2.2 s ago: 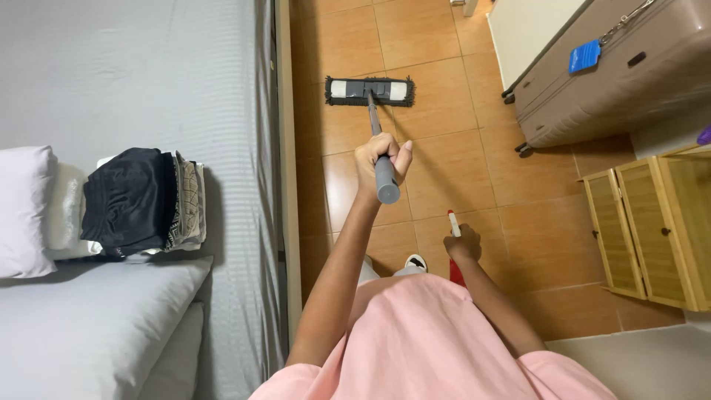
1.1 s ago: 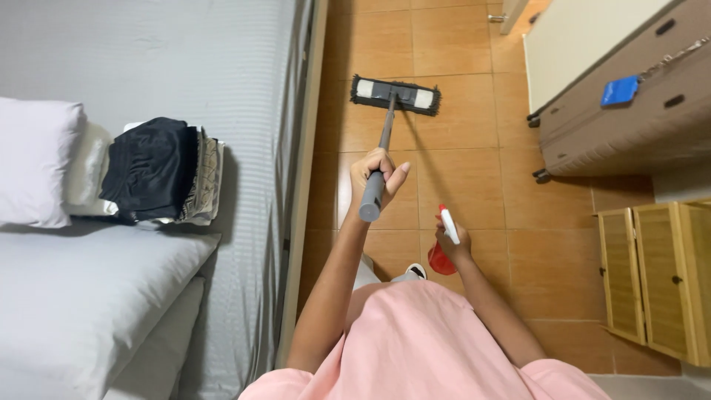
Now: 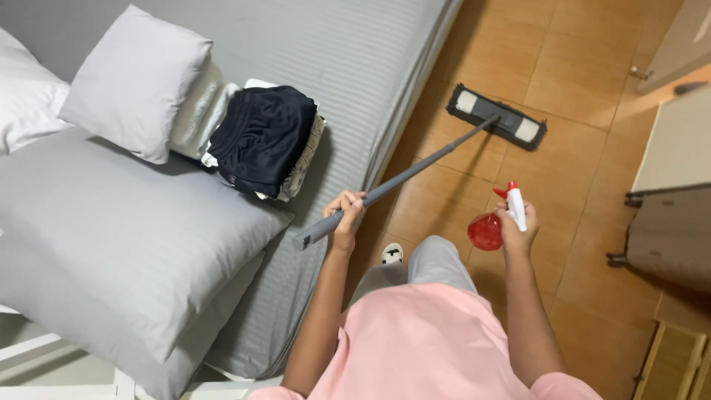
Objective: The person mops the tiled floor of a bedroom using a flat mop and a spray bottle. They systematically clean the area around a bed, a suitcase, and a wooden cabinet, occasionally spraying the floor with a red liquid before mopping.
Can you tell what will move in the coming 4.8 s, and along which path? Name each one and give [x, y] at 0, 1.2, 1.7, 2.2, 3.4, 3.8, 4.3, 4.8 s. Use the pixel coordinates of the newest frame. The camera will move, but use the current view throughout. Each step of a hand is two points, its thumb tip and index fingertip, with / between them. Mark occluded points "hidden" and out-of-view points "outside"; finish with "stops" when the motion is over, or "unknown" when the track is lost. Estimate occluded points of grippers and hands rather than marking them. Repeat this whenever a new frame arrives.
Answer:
gray flat mop: [449, 149] [420, 130] [431, 196] [521, 194] [472, 274] [445, 263] [536, 148] [450, 260]
red spray bottle: [493, 224] [343, 93] stops
left hand: [359, 201]/[351, 217] [280, 238]/[286, 240] [231, 277]/[230, 278] [402, 308]/[391, 280] outside unknown
right hand: [499, 206]/[511, 198] [360, 119]/[369, 108] [366, 221]/[371, 231] [455, 225]/[457, 231] [379, 347]/[386, 355] [365, 345]/[374, 349] [484, 213]/[477, 220] [362, 354]/[369, 349]

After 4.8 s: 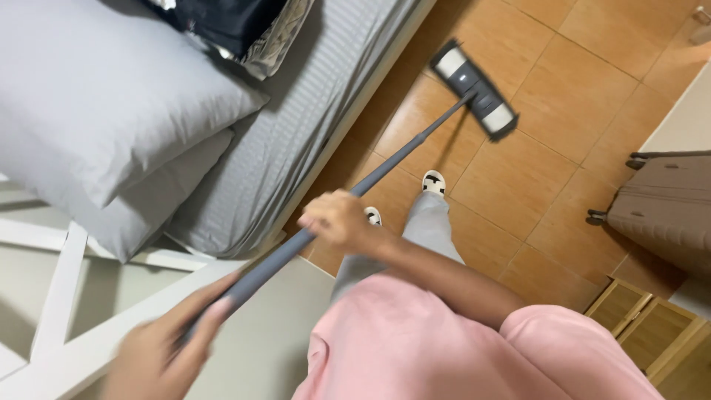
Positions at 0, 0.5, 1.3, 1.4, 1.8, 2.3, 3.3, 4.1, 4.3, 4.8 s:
gray flat mop: [420, 139] [369, 161] [519, 36] [521, 43] [470, 137] outside outside outside outside outside
left hand: [226, 303]/[228, 275] [138, 373]/[146, 334] [459, 158]/[461, 131] [443, 178]/[452, 148] [352, 347]/[343, 278] [475, 138]/[485, 102] [644, 8]/outside outside outside outside
right hand: [305, 223]/[315, 223] [258, 297]/[271, 274] [458, 135]/[460, 125] [445, 150]/[452, 144] [343, 269]/[367, 272] [481, 104]/[488, 102] outside outside outside outside

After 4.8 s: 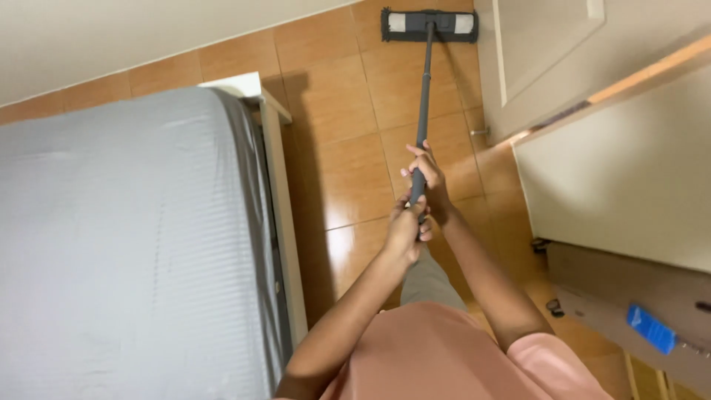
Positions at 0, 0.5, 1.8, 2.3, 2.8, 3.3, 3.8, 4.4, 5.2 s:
gray flat mop: [427, 78] [484, 7] outside outside [370, 25] [276, 47] [371, 18] [446, 28] [474, 31]
left hand: [421, 199]/[417, 190] [550, 130]/[524, 122] [531, 96]/[530, 111] [530, 84]/[530, 101] [361, 135]/[365, 145] [301, 154]/[290, 147] [416, 135]/[409, 127] [452, 151]/[449, 149] [408, 107]/[412, 118]
right hand: [404, 167]/[414, 167] [499, 115]/[500, 115] [487, 67]/[482, 69] [493, 57]/[487, 61] [373, 95]/[369, 105] [303, 117]/[302, 115] [395, 91]/[392, 93] [437, 110]/[434, 102] [422, 122]/[418, 133]

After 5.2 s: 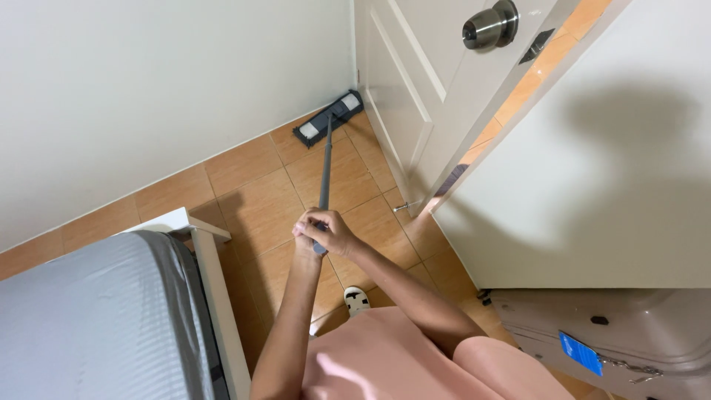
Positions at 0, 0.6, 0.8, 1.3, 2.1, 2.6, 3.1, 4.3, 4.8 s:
gray flat mop: [328, 153] [298, 258] [278, 310] [270, 372] outside outside outside outside outside
left hand: [304, 212]/[309, 220] [309, 317]/[309, 320] [303, 378]/[303, 381] [296, 390]/[306, 396] outside outside outside unknown
right hand: [296, 229]/[299, 237] outside outside outside outside outside outside outside outside

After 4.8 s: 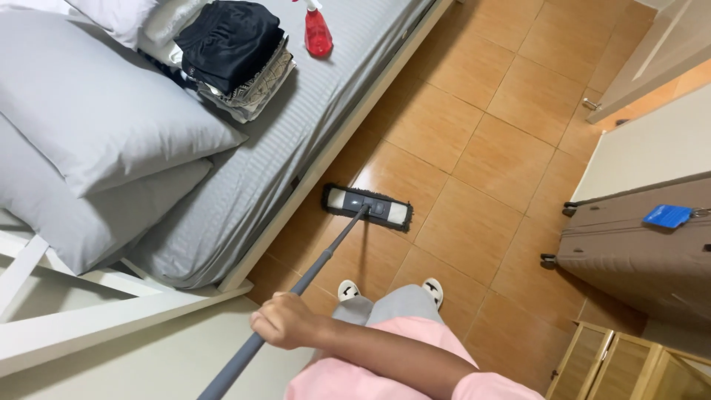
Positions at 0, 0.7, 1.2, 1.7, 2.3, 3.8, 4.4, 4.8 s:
gray flat mop: [328, 253] [362, 160] [401, 127] [415, 221] [432, 123] outside outside outside
right hand: [256, 319]/[269, 325] [350, 182]/[348, 186] [390, 139]/[384, 152] [374, 251]/[372, 259] [389, 122]/[381, 142] [548, 18]/[527, 31] [564, 52]/[548, 57] [579, 37]/[558, 42]

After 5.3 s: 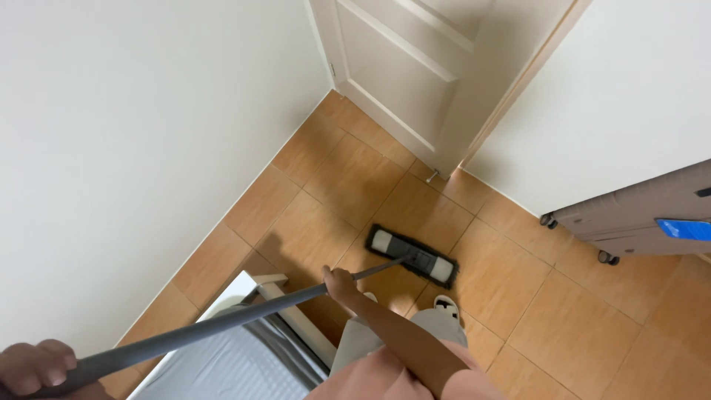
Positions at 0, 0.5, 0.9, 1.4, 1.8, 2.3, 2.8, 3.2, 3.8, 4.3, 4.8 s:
gray flat mop: [358, 276] [453, 236] [487, 250] [367, 262] [498, 299] outside outside [701, 376] outside outside outside
left hand: [30, 377]/[47, 386] [251, 210]/[264, 227] [320, 226]/[319, 242] [128, 242]/[151, 245] [269, 259]/[293, 265] outside outside/[544, 389] [511, 368]/[500, 365] [620, 374]/[615, 378] [623, 379]/[608, 385] [583, 384]/[569, 379]
right hand: [328, 268]/[331, 284] [427, 234]/[426, 242] [449, 251]/[452, 248] [310, 257]/[313, 276] [449, 284]/[448, 287] [621, 393]/[656, 391] [544, 369]/[554, 380] [525, 359]/[532, 363] [625, 372]/[632, 367] [602, 378]/[612, 366] [569, 361]/[578, 363]

